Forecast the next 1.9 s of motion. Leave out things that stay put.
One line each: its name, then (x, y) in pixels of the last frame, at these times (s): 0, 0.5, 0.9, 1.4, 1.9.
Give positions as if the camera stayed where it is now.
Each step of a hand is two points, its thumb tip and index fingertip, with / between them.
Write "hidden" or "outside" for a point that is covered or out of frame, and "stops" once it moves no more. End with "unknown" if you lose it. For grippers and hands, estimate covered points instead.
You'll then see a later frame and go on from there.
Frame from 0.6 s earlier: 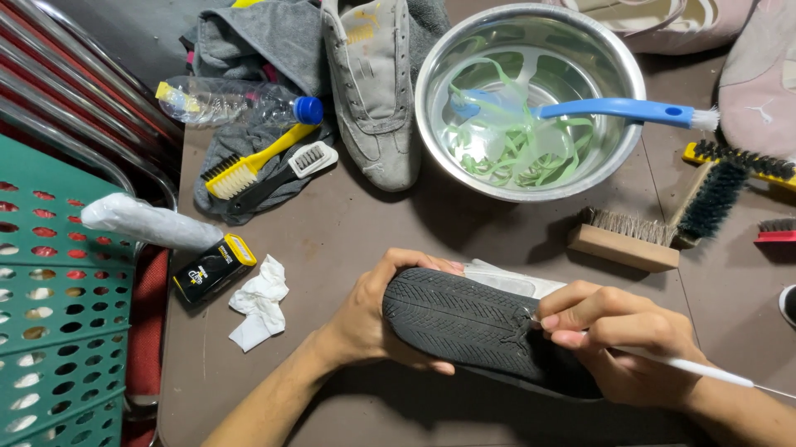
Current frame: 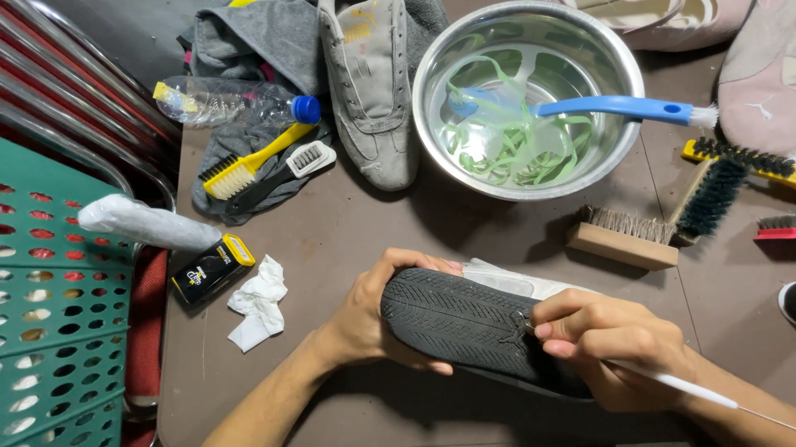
right hand: (552, 341)/(575, 357) (557, 345)/(568, 340) (556, 341)/(578, 352) (556, 348)/(573, 347) (564, 344)/(582, 356)

